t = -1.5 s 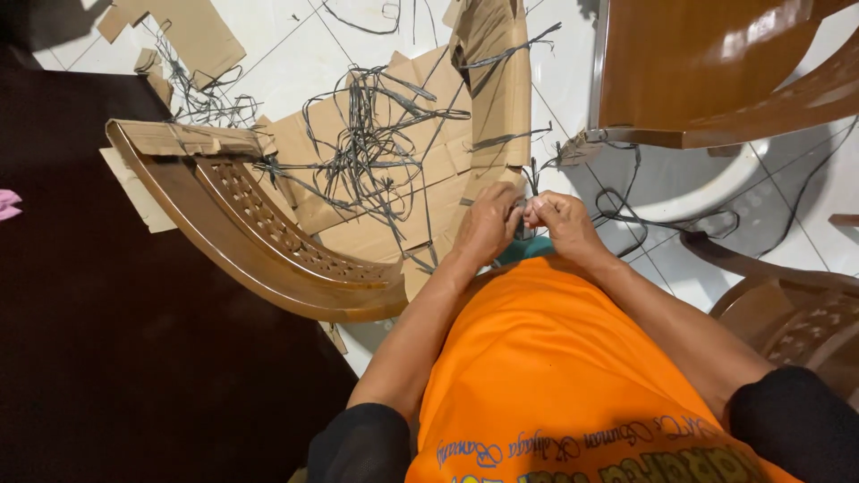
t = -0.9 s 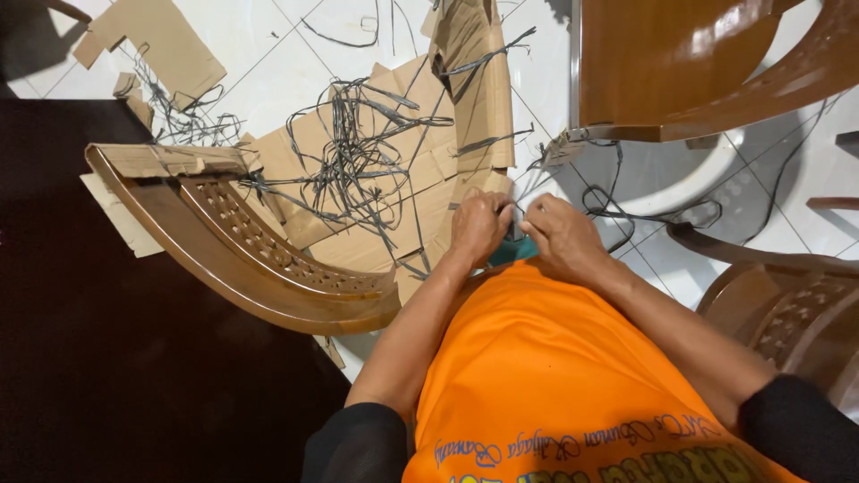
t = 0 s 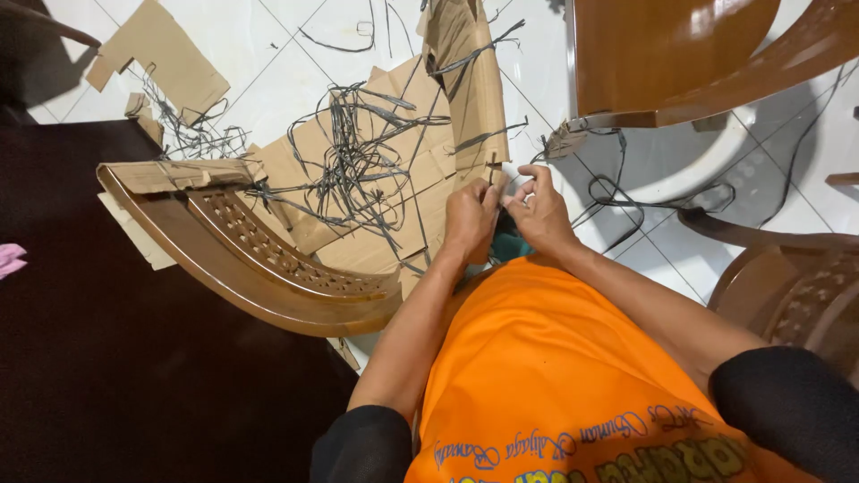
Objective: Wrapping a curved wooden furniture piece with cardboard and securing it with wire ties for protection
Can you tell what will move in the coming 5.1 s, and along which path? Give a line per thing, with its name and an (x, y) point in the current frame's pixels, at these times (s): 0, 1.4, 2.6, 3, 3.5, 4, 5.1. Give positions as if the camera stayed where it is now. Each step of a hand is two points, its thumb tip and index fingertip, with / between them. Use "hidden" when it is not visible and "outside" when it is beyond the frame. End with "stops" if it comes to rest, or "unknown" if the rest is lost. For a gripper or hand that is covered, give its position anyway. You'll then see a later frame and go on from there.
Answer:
black plastic tie string: (495, 185) (476, 212) (486, 216) (488, 205) (486, 201) (480, 218) (464, 210)
left hand: (496, 187)/(494, 196) (490, 223)/(483, 224) (482, 218)/(478, 221) (486, 189)/(480, 196) (484, 181)/(477, 193) (476, 205)/(468, 204) (401, 227)/(385, 213)
right hand: (508, 203)/(522, 171) (492, 216)/(487, 218) (496, 215)/(493, 218) (490, 218)/(500, 212) (493, 216)/(489, 213) (487, 223)/(491, 231) (535, 223)/(533, 211)

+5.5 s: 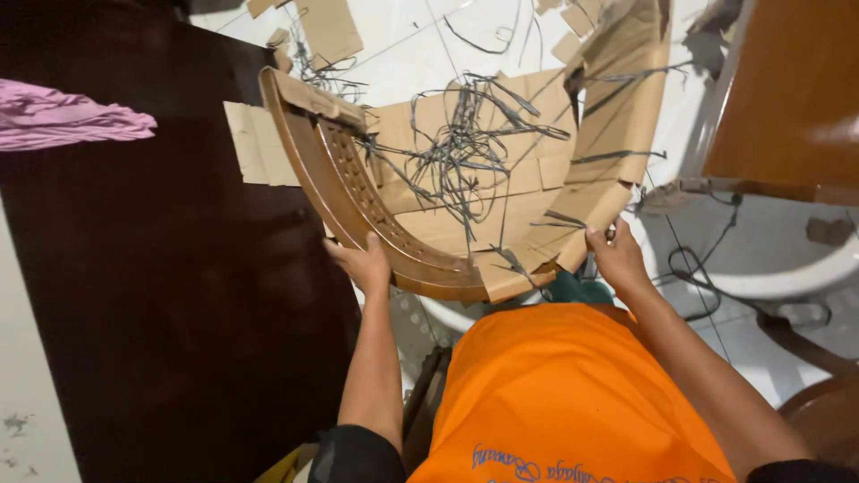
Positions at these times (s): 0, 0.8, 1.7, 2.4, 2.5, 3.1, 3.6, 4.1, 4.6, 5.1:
curved wooden chair partly wrapped in cardboard: (463, 181) (464, 172) (476, 182) (477, 191) (472, 196) (450, 228) (409, 219) stops
left hand: (374, 237)/(327, 241) (382, 262)/(359, 277) (596, 223)/(571, 213) (570, 223)/(546, 222) (568, 226)/(545, 223) (543, 236)/(520, 234) (572, 49)/(555, 60) outside outside outside
right hand: (592, 228)/(611, 218) (670, 207)/(676, 184) (723, 164)/(715, 171) (706, 91)/(711, 105) (710, 108)/(706, 115) (731, 26)/(729, 39) outside outside outside outside

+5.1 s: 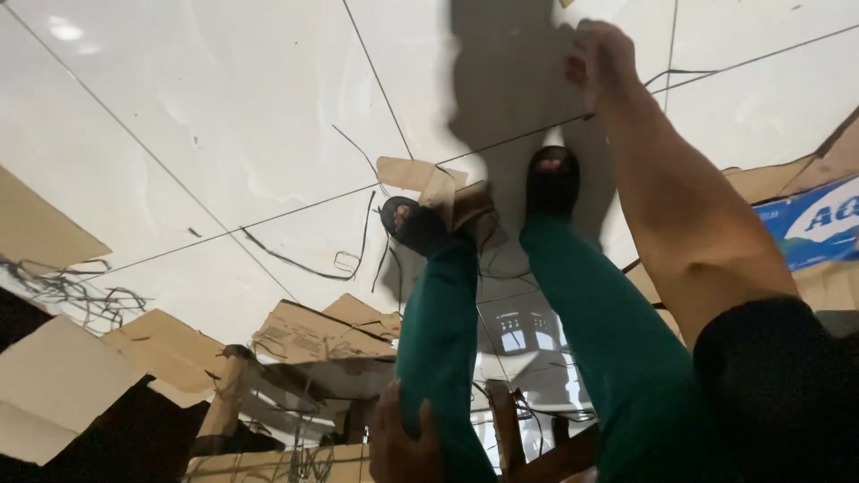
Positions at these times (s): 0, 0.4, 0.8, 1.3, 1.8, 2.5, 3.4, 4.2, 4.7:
long flattened cardboard sheet with flaps: (539, 35) (505, 122) (478, 193) outside outside outside outside outside outside
left hand: (425, 399)/(396, 378) (442, 400)/(414, 378) (491, 440)/(434, 428) outside outside outside outside outside outside
right hand: (576, 34)/(580, 31) outside (555, 317)/(560, 321) outside outside outside outside outside outside

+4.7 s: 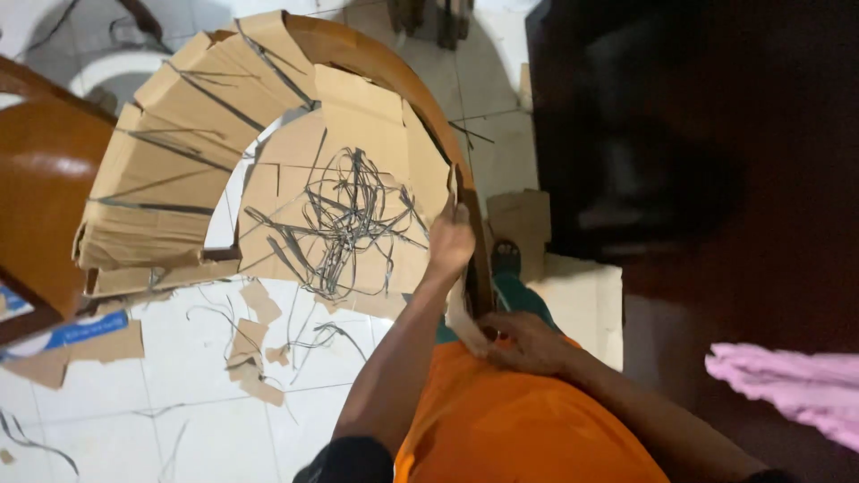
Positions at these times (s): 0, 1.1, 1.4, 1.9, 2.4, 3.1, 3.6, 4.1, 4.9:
long flattened cardboard sheet with flaps: (429, 174) (418, 129) (428, 138) (404, 122) (414, 127) (419, 128) (422, 126) (408, 123) (423, 120)
left hand: (462, 221)/(462, 208) (483, 252)/(449, 225) (509, 271)/(464, 233) (501, 276)/(473, 240) (425, 265)/(406, 229) (227, 146)/(196, 116) (290, 39)/(257, 11) outside (407, 90)/(422, 70)
right hand: (481, 354)/(475, 334) (477, 123)/(472, 132) (483, 126)/(481, 124) (453, 225)/(467, 166) (460, 194)/(471, 181) (451, 184)/(485, 186) (456, 187)/(477, 182) (447, 180)/(471, 166) (445, 195)/(485, 157)

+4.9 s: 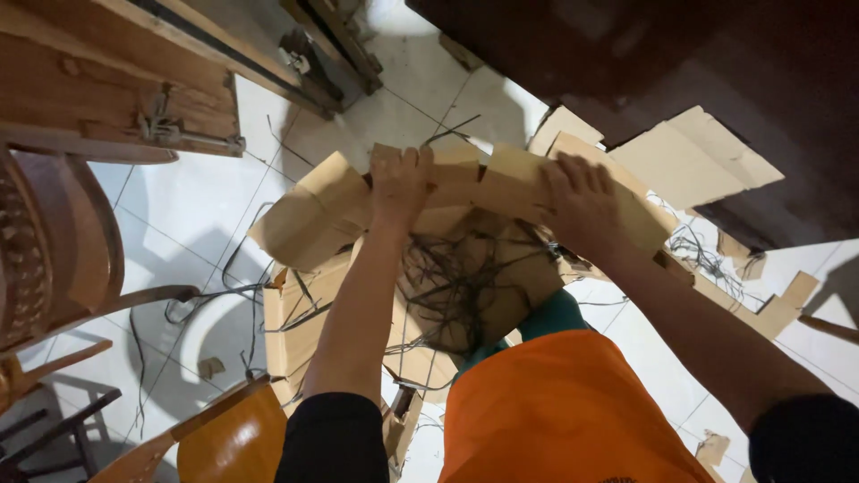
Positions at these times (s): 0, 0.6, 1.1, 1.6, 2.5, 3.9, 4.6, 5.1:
long flattened cardboard sheet with flaps: (463, 181) (461, 181) (437, 181) (438, 186) (435, 211) (427, 200) (437, 201) (434, 194)
left hand: (425, 172)/(425, 149) (430, 187)/(416, 145) (369, 282)/(344, 284) (285, 246)/(286, 270) (246, 258)/(260, 269) (226, 237)/(239, 245) (257, 218)/(263, 223) (283, 212)/(267, 221)
right hand: (536, 215)/(543, 160) (545, 214)/(568, 187) (544, 213)/(571, 191) (545, 211)/(571, 191) (555, 216)/(597, 155) (556, 191)/(561, 169) (546, 206)/(575, 187) (519, 200)/(502, 159)

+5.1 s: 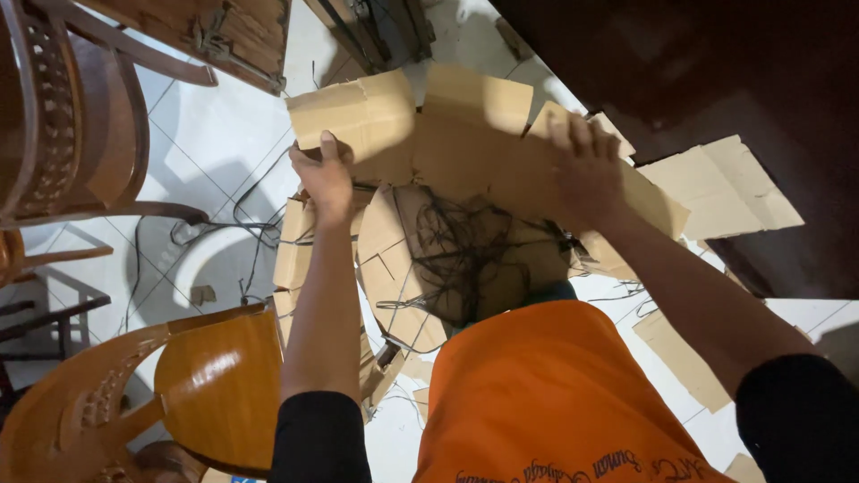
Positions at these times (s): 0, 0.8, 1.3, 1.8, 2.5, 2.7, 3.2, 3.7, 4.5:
left hand: (328, 131)/(308, 139) (412, 172)/(427, 181) (449, 190)/(452, 194) (508, 191)/(502, 196) (496, 157)/(503, 165) (513, 155)/(520, 161) (523, 147)/(554, 146) (596, 119)/(572, 148) (600, 147)/(576, 161)
right hand: (555, 171)/(553, 120) (507, 144)/(493, 100) (505, 145)/(492, 100) (494, 147)/(491, 98) (503, 147)/(492, 102) (501, 143)/(489, 99) (558, 126)/(563, 81) (604, 218)/(623, 205) (605, 218)/(625, 196)

